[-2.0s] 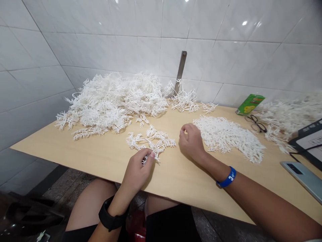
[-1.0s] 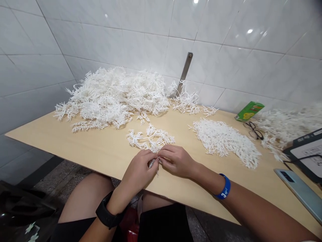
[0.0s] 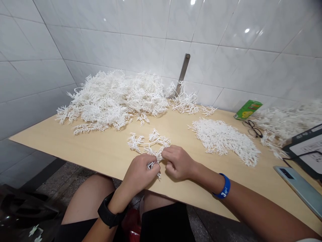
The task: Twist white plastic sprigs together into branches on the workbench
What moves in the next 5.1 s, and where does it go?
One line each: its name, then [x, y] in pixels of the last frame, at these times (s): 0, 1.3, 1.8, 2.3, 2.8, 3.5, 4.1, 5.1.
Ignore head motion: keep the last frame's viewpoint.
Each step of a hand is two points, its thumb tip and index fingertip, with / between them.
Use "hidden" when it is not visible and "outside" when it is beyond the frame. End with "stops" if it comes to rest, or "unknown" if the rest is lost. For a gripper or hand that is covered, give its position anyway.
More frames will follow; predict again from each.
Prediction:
white plastic branch with sprigs: [149, 144] [152, 140] [152, 143] [151, 146] [148, 141] [149, 139] [150, 144] [144, 139]
left hand: [155, 165]/[151, 172] [158, 158]/[165, 153] [159, 163]/[159, 169] [159, 167]/[156, 175] [142, 146]/[146, 154] [155, 158]/[162, 150] [162, 162]/[158, 169] [147, 153]/[152, 149]
right hand: [168, 164]/[169, 165] [160, 159]/[156, 157] [164, 163]/[163, 164] [167, 166]/[171, 167] [187, 128]/[188, 126] [160, 161]/[161, 157] [162, 159]/[164, 164] [167, 147]/[162, 148]

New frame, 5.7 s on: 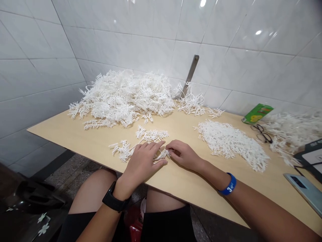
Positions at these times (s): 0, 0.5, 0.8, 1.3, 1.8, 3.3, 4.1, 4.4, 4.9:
white plastic branch with sprigs: [143, 139] [143, 142] [144, 143] [145, 143] [143, 142] [136, 143] stops
left hand: [166, 162]/[166, 144] [168, 161]/[172, 144] [168, 159]/[166, 156] [166, 158]/[168, 147] [157, 150]/[161, 142] [159, 155]/[165, 147] [162, 160]/[167, 151] [161, 160]/[167, 147] [161, 159]/[166, 146]
right hand: [170, 152]/[166, 152] [167, 156]/[169, 159] [166, 158]/[166, 159] [170, 160]/[170, 161] [179, 147]/[180, 149] [163, 158]/[162, 151] [158, 170]/[165, 160] [162, 165]/[159, 159] [162, 165]/[161, 163]

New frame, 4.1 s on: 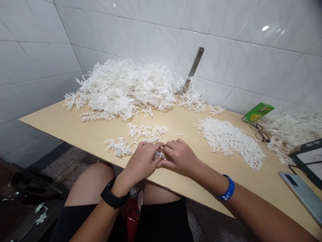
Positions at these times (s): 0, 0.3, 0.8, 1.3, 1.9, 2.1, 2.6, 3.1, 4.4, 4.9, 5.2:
white plastic branch with sprigs: [137, 139] [137, 138] [137, 139] [137, 139] [138, 140] [139, 140] [136, 140] [125, 139] [126, 144] stops
left hand: [161, 156]/[167, 146] [160, 156]/[166, 143] [161, 155]/[166, 142] [159, 156]/[166, 144] [161, 154]/[164, 144] [162, 152]/[161, 155] [159, 149]/[156, 160] [151, 143]/[151, 147] [154, 147]/[154, 142] [159, 155]/[161, 149] [157, 153]/[159, 148]
right hand: [157, 166]/[164, 155] [161, 160]/[159, 154] [162, 161]/[160, 159] [166, 152]/[164, 153] [165, 155]/[168, 160] [165, 153]/[169, 158] [170, 149]/[174, 156] [180, 136]/[179, 140] [158, 160]/[157, 152] [162, 155]/[165, 161] [163, 154]/[166, 162]

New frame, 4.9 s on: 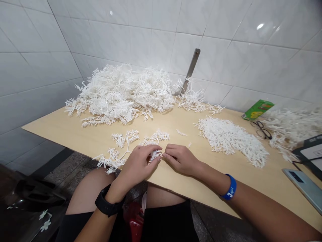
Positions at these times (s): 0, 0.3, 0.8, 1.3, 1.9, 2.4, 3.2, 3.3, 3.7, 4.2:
white plastic branch with sprigs: [128, 148] [127, 148] [123, 148] [117, 145] [120, 148] [120, 148] [123, 149] stops
left hand: [160, 157]/[162, 150] [158, 154]/[160, 149] [151, 145]/[153, 144] [144, 143]/[139, 131] [147, 148]/[148, 139] [147, 147]/[149, 142] [155, 150]/[156, 149] [155, 150]/[157, 149] [157, 153]/[159, 152] [158, 152]/[161, 152]
right hand: [163, 156]/[166, 162] [164, 155]/[168, 163] [170, 148]/[176, 158] [180, 135]/[175, 132] [170, 148]/[164, 146] [169, 149]/[163, 148] [155, 161]/[160, 156] [155, 162]/[162, 156] [157, 157]/[163, 160] [161, 157]/[167, 163]

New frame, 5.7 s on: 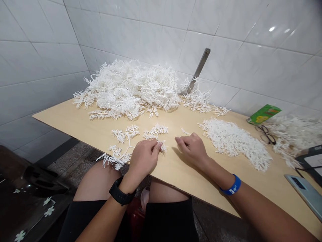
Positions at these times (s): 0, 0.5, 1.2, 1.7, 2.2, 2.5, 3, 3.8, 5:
white plastic branch with sprigs: [130, 143] [131, 143] [131, 144] [131, 144] [128, 145] [129, 144] [130, 144] [124, 145] [123, 145]
left hand: [160, 143]/[157, 154] [163, 145]/[159, 156] [159, 142]/[158, 153] [157, 142]/[157, 152] [153, 138]/[153, 148] [154, 139]/[153, 149] [162, 145]/[159, 156] [149, 137]/[150, 146] [152, 138]/[153, 147]
right hand: [174, 139]/[186, 151] [165, 153]/[173, 160] [165, 154]/[171, 164] [165, 155]/[172, 163] [173, 146]/[174, 153] [186, 136]/[179, 132] [162, 154]/[171, 157] [170, 151]/[171, 158] [167, 158]/[172, 163]

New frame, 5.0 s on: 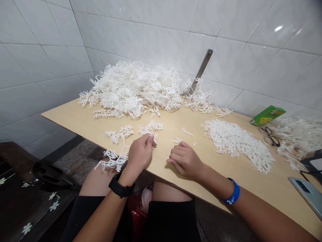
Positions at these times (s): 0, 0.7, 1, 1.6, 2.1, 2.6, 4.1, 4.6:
white plastic branch with sprigs: [125, 143] [125, 141] [125, 141] [130, 142] [131, 143] [132, 144] [132, 143] [129, 144]
left hand: [153, 137]/[155, 146] [152, 136]/[154, 143] [153, 137]/[154, 144] [163, 144]/[159, 152] [166, 148]/[165, 144] [165, 149]/[165, 138] [165, 153]/[167, 141] [162, 145]/[164, 149]
right hand: [168, 157]/[173, 162] [174, 146]/[165, 145] [191, 123]/[178, 124] [172, 145]/[168, 141] [174, 142]/[172, 145] [179, 135]/[179, 139] [170, 146]/[168, 146] [171, 146]/[168, 148]

